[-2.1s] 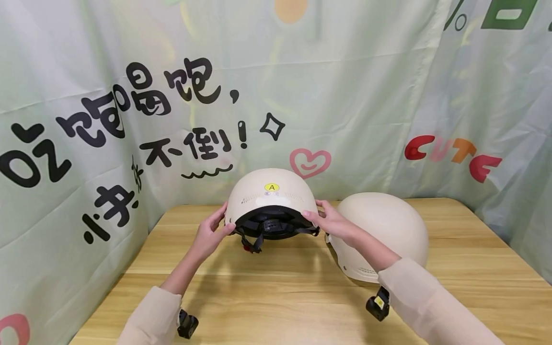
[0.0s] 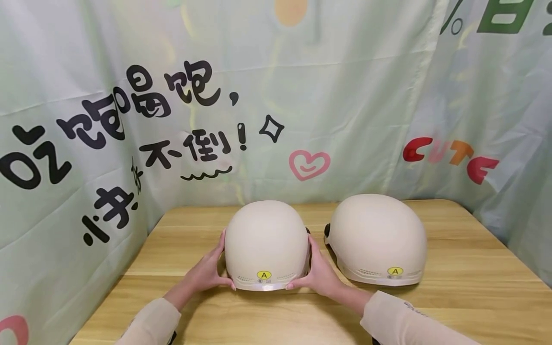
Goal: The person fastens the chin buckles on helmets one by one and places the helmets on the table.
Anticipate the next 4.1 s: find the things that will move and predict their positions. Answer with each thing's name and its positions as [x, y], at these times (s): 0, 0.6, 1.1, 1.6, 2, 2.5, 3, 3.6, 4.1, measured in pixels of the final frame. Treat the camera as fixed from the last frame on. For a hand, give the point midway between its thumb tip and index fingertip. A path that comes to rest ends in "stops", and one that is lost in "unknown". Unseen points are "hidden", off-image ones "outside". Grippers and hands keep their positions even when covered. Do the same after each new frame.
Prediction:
left hand: [234, 259] [236, 257] [235, 254] [235, 254] [234, 253] [235, 233] [258, 229] [292, 243] [326, 256]
right hand: [302, 260] [302, 257] [299, 253] [299, 253] [298, 252] [310, 240] [341, 232] [381, 230] [408, 232]

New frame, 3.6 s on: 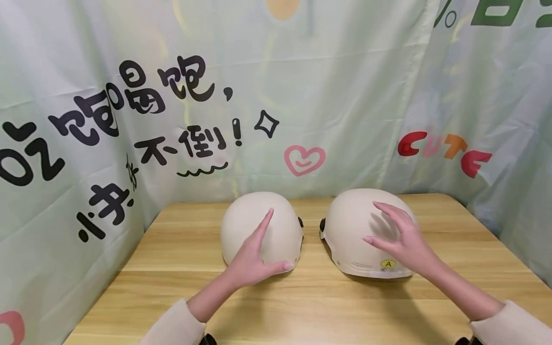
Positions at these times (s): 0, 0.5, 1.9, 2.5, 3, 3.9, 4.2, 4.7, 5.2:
cream helmet with chin strap: [369, 232] [369, 232] [372, 233] [371, 232] [371, 228] [369, 210] [368, 205] [368, 197] [369, 197]
left hand: [286, 237] [320, 250] [349, 254] [347, 252] [345, 246] [341, 222] [339, 216] [336, 204] [340, 205]
right hand: [374, 223] [401, 225] [418, 248] [414, 249] [416, 247] [414, 227] [415, 219] [413, 207] [416, 201]

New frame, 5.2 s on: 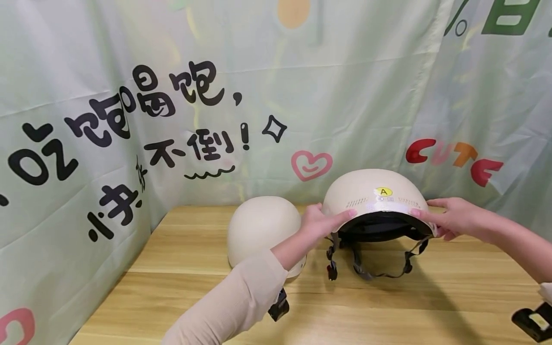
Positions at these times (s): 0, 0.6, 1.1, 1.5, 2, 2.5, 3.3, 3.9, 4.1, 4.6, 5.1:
cream helmet with chin strap: [377, 204] [378, 203] [374, 203] [375, 202] [375, 201] [374, 202] [374, 216] [373, 222] [373, 223] [368, 226] [366, 225]
left hand: [347, 211] [345, 212] [343, 212] [340, 208] [339, 205] [338, 208] [336, 202] [335, 201] [334, 202] [335, 207] [336, 208]
right hand: [425, 209] [422, 211] [428, 203] [427, 203] [426, 215] [414, 219] [417, 216] [419, 219] [417, 219] [411, 216] [409, 218]

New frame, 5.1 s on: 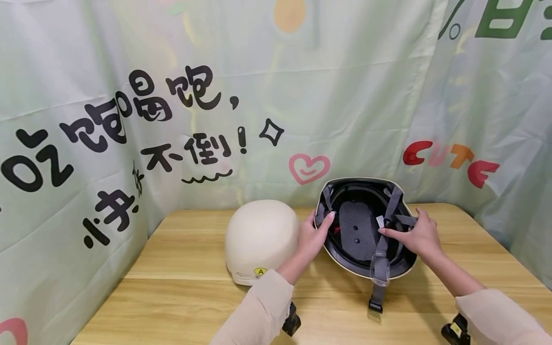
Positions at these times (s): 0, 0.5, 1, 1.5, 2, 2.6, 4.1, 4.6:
cream helmet with chin strap: [365, 228] [365, 227] [368, 227] [372, 228] [375, 232] [376, 238] [377, 240] [377, 235]
left hand: [334, 211] [332, 213] [332, 213] [344, 218] [357, 230] [358, 251] [366, 255] [367, 245]
right hand: [407, 220] [416, 223] [420, 223] [422, 213] [418, 206] [413, 207] [416, 208] [424, 209]

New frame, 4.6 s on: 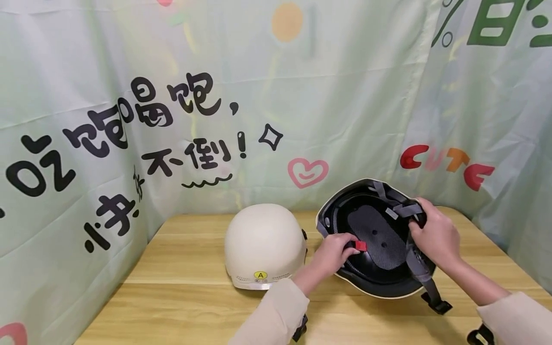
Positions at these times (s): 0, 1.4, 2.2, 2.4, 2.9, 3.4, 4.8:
left hand: [365, 248] [350, 225] stops
right hand: [421, 212] [421, 230] [410, 221] [401, 236] [391, 280] [401, 309] [383, 318]

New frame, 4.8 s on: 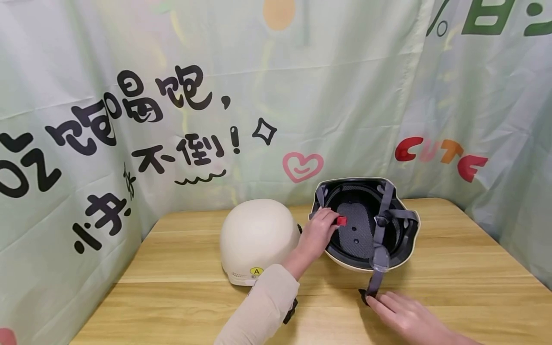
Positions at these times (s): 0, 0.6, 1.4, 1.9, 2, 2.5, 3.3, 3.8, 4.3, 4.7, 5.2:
right hand: [379, 311] [368, 293] [369, 252] [373, 232] [373, 231] [370, 224] [367, 221] [361, 223] [361, 222] [358, 224] [356, 224]

